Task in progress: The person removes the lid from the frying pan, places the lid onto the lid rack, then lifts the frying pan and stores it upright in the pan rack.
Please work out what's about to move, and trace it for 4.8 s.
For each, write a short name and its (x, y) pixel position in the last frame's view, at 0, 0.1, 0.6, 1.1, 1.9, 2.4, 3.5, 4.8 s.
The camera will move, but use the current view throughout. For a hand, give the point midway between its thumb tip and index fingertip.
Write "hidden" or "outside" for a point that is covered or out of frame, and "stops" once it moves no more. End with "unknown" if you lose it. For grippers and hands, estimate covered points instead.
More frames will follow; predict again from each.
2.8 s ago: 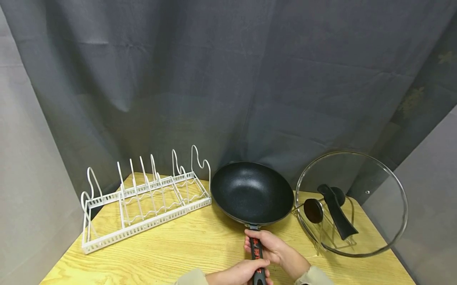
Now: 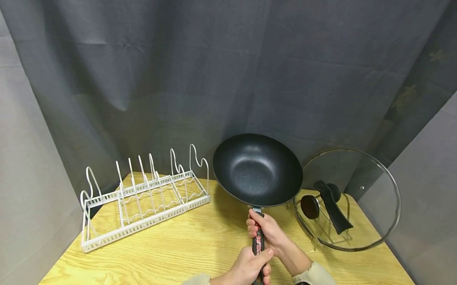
black frying pan: (258, 174) (258, 173) (260, 167) (260, 165) (258, 152) (253, 145) (233, 142) (217, 139)
left hand: (276, 254) (276, 254) (275, 249) (274, 252) (269, 253) (269, 249) (257, 245) (245, 239)
right hand: (257, 211) (256, 210) (258, 206) (255, 210) (247, 209) (244, 209) (231, 207) (220, 206)

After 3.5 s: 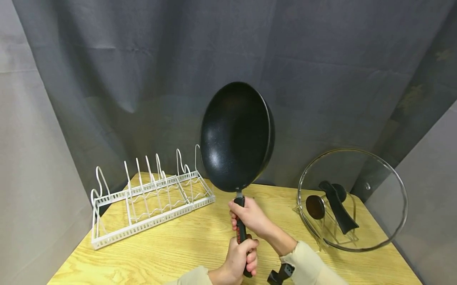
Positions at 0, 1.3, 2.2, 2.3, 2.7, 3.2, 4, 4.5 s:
black frying pan: (238, 142) (222, 139) (208, 143) (206, 145) (199, 149) (196, 154) (194, 161) (194, 165)
left hand: (261, 244) (250, 238) (242, 238) (242, 238) (236, 236) (234, 238) (231, 240) (230, 240)
right hand: (236, 207) (225, 205) (216, 210) (215, 210) (210, 210) (208, 213) (208, 215) (207, 217)

